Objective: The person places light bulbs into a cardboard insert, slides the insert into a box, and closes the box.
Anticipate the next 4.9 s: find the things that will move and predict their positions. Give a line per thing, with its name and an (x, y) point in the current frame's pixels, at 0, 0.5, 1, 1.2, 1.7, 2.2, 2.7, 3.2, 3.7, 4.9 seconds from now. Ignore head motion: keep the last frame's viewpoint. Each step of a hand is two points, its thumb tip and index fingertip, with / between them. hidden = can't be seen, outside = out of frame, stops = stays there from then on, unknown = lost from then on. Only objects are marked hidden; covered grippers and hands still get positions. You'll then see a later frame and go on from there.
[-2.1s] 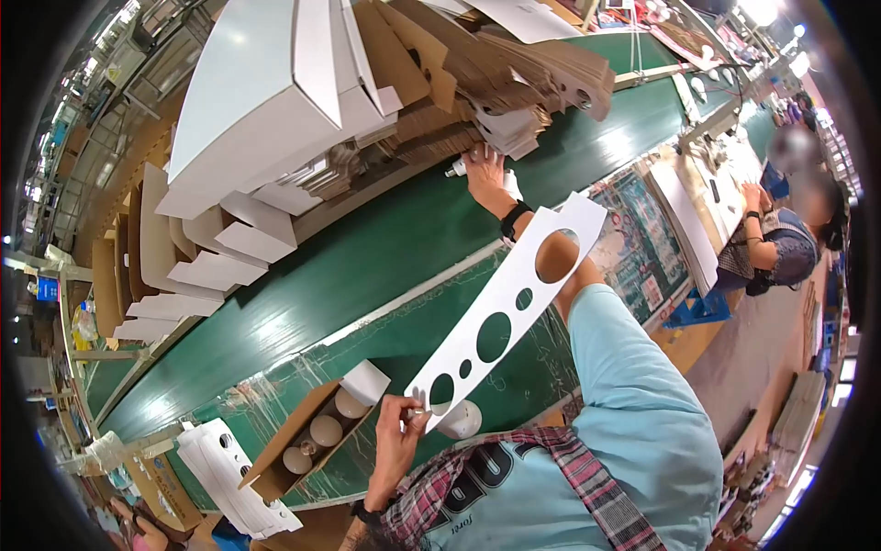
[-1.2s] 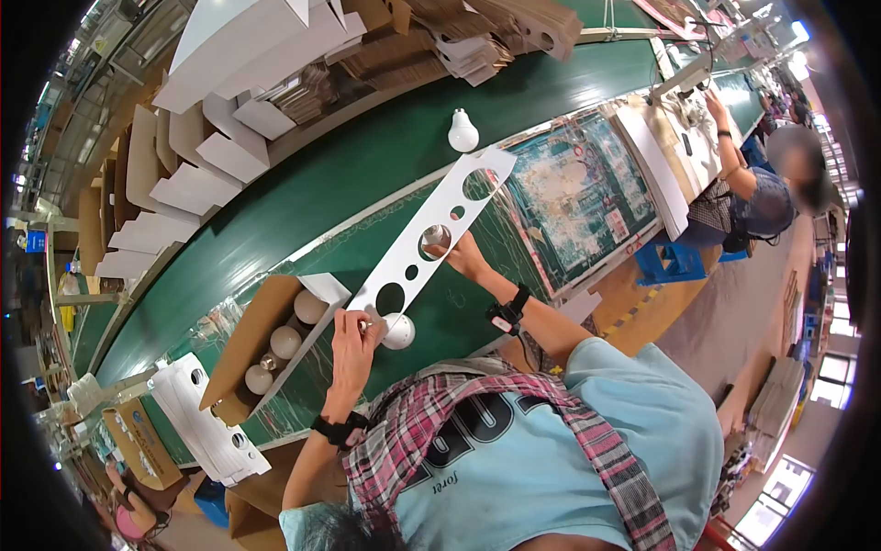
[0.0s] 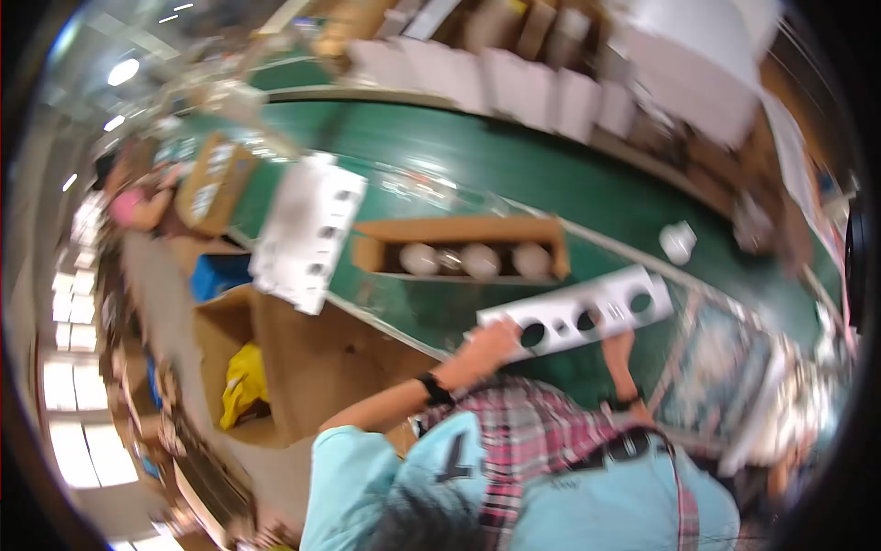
white cardboard insert with holes: (574, 318) (587, 324) (562, 329) (484, 305) (447, 249) (448, 251) (457, 259) (461, 259) (466, 257) (481, 262)
white light bulb: hidden (515, 342) (497, 336) (414, 306) (379, 252) (381, 259) hidden hidden hidden (401, 263)
white light bulb: (610, 314) (624, 324) (598, 340) (540, 321) (493, 256) (491, 255) (506, 265) (505, 267) (504, 265) (517, 267)
left hand: (515, 348)/(510, 334) (516, 349)/(510, 338) (491, 343)/(489, 333) (403, 312)/(398, 299) (379, 258)/(374, 248) (381, 264)/(378, 255) (393, 267)/(395, 259) (414, 265)/(421, 242) (449, 251)/(453, 235) (449, 292)/(459, 274)
right hand: (598, 319)/(605, 307) (621, 328)/(622, 321) (610, 349)/(614, 335) (562, 335)/(565, 320) (487, 263)/(491, 252) (489, 264)/(491, 252) (506, 272)/(507, 262) (507, 269)/(504, 262) (505, 271)/(504, 262) (572, 279)/(588, 261)

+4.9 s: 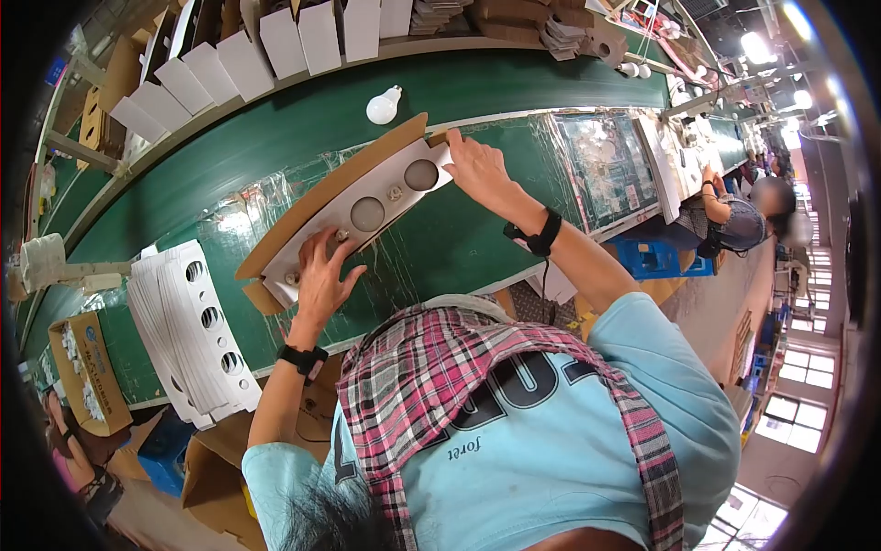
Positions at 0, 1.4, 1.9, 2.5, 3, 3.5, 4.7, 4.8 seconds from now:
white cardboard insert with holes: (359, 215) (285, 205) (182, 166) (168, 158) stops
white light bulb: (292, 278) (213, 255) (137, 207) stops
white light bulb: (394, 193) (330, 181) (213, 152) (192, 134) stops
long white cardboard box: (352, 215) (282, 198) (181, 163) (174, 160) stops
long white cardboard box: outside outside outside outside outside (415, 195) (377, 177) (377, 190)
left hand: (355, 265)/(350, 241) (218, 284)/(214, 282) (137, 235)/(138, 224) (220, 158)/(227, 142) (271, 103)/(237, 23) (327, 239)/(325, 195) (278, 132)/(284, 147) (246, 138)/(259, 158)
right hand: (449, 166)/(454, 141) (378, 171)/(373, 172) (239, 138)/(243, 137) outside (711, 60)/(691, 58) (510, 117)/(503, 133) (475, 155)/(476, 125) (473, 158)/(467, 131)

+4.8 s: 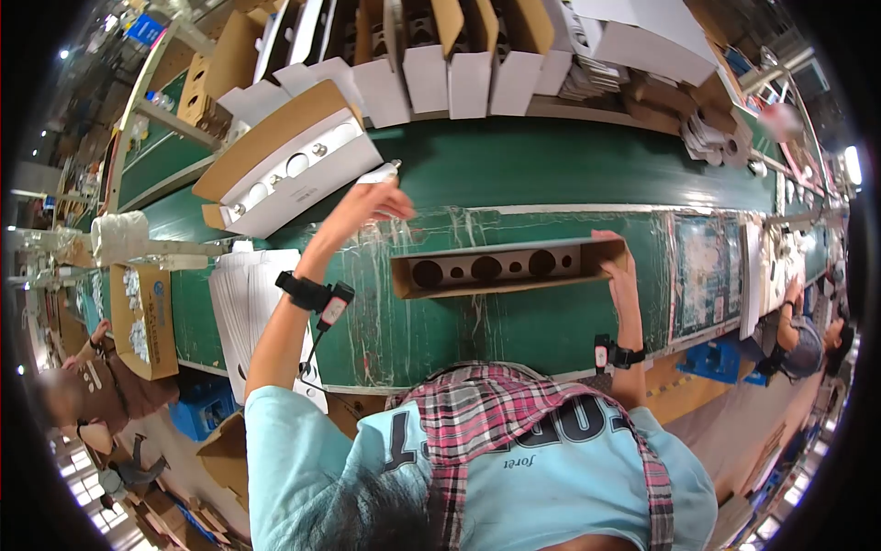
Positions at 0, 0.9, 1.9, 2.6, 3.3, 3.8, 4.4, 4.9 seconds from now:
white light bulb: (379, 175) (350, 191) (530, 324) (511, 273) (486, 281) (483, 276) stops
long white cardboard box: (507, 266) (512, 276) (513, 279) (516, 267) (523, 268) (525, 267) (535, 261) (532, 263)
white light bulb: hidden hidden hidden (663, 148) (663, 148) (663, 148) (663, 148) (639, 140)
left hand: (392, 189)/(400, 210) (357, 204)/(339, 192) (469, 333)/(484, 305) (447, 310)/(458, 295) (462, 321)/(469, 307) (463, 314)/(470, 304) (497, 313)/(496, 281) (511, 303)/(517, 285)
right hand: (603, 263)/(604, 233) (603, 278)/(611, 245) (550, 349)/(537, 295) (503, 290)/(518, 254) (481, 298)/(501, 282) (481, 289)/(493, 252) (627, 242)/(609, 240) (649, 142)/(656, 143)

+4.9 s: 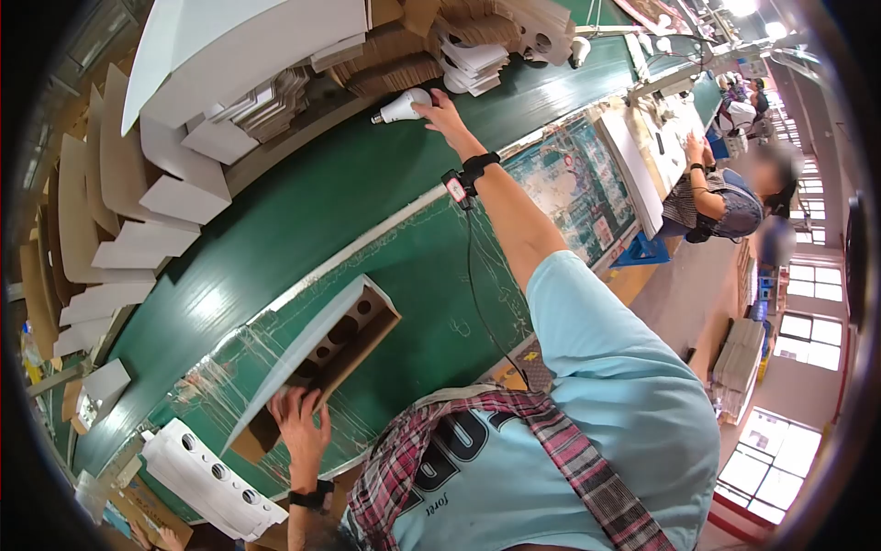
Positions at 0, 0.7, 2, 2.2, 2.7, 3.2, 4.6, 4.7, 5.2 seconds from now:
long white cardboard box: (314, 365) (321, 420) (303, 382) (303, 383) (289, 399) (318, 339) (303, 381) stops
white light bulb: (405, 106) (420, 369) (326, 350) (322, 355) (327, 349) (325, 352) stops
white light bulb: hidden (415, 91) (415, 91) (415, 91) (415, 91) (415, 91) (367, 137) (385, 140) (386, 166)
left hand: (320, 408)/(313, 393) (390, 449)/(346, 398) (304, 412)/(315, 393) (302, 412)/(314, 394) (304, 421)/(309, 399) (306, 349)/(313, 343) (315, 384)/(318, 367) (314, 392)/(316, 376) (301, 427)/(297, 410)
right hand: (412, 105)/(431, 94) (444, 348)/(418, 341) (319, 370)/(327, 330) (314, 375)/(331, 339) (321, 369)/(327, 333) (321, 377)/(337, 336) (354, 159)/(355, 124) (374, 161)/(368, 128) (375, 178)/(388, 155)

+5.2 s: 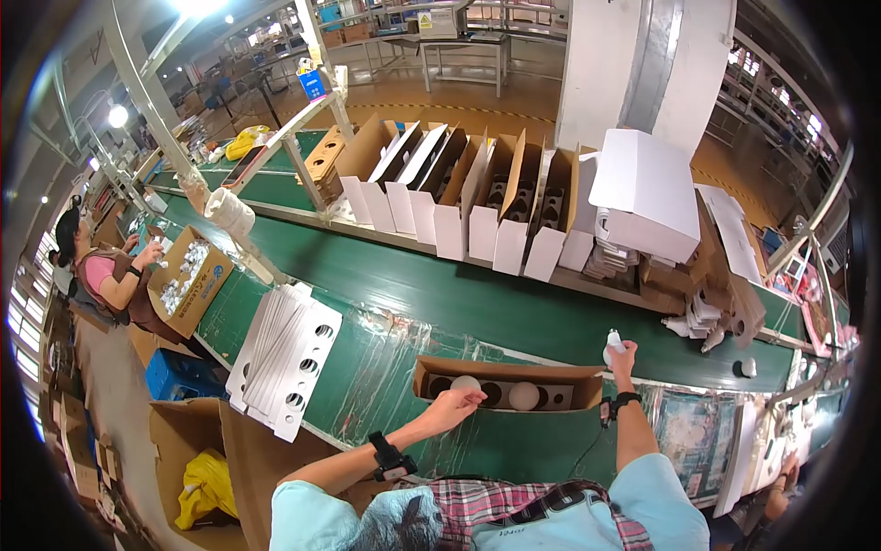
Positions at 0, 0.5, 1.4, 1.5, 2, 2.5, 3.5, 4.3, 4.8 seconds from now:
white light bulb: (614, 349) (601, 443) (577, 400) (576, 393) hidden hidden (566, 394) stops
white light bulb: hidden hidden (652, 318) (652, 318) (652, 318) (652, 318) (628, 326) (504, 413) (494, 386)
left hand: (476, 404)/(483, 396) (548, 430)/(558, 415) (492, 416)/(505, 394) (488, 416)/(500, 400) (488, 410)/(500, 405) (480, 410)/(488, 400) (456, 407)/(476, 394) (447, 403)/(466, 397) (444, 405)/(463, 399)
right hand: (611, 346)/(625, 341) (620, 459)/(609, 420) (581, 423)/(584, 387) (580, 415)/(586, 384) (553, 404)/(557, 400) (598, 394)/(603, 385) (612, 322)/(616, 316) (540, 441)/(526, 426) (506, 398)/(504, 394)

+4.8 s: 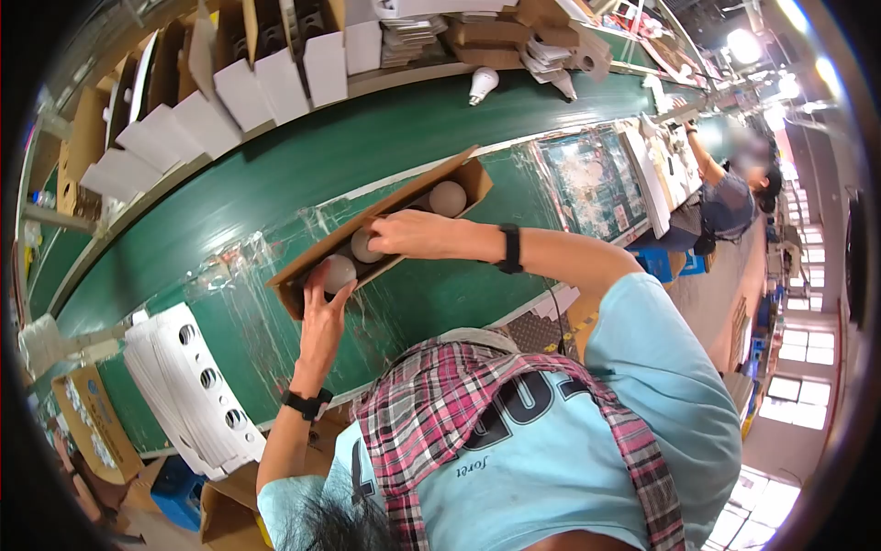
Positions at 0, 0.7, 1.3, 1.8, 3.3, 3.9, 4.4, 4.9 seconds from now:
white light bulb: (482, 84) (470, 81) (460, 118) (497, 141) (502, 300) (561, 270) (495, 271) (520, 261)
white cardboard insert with holes: hidden hidden (203, 377) (214, 379) (266, 226) (410, 131) (482, 238) (494, 230)
white light bulb: (564, 84) (564, 84) (564, 84) (564, 84) (564, 84) (564, 84) (564, 84) (556, 132)
left hand: (336, 304)/(349, 283) (345, 329)/(357, 306) (263, 437)/(230, 427) (242, 457)/(232, 452) (471, 334)/(469, 312) (508, 301)/(517, 271) (466, 311)/(458, 286) (494, 292)/(481, 271)
right hand: (390, 248)/(384, 246) (490, 89)/(480, 70) (461, 126)/(474, 112) (503, 154)/(498, 138) (449, 270)/(469, 335) (538, 198)/(521, 218) (493, 110)/(509, 99) (568, 132)/(577, 127)

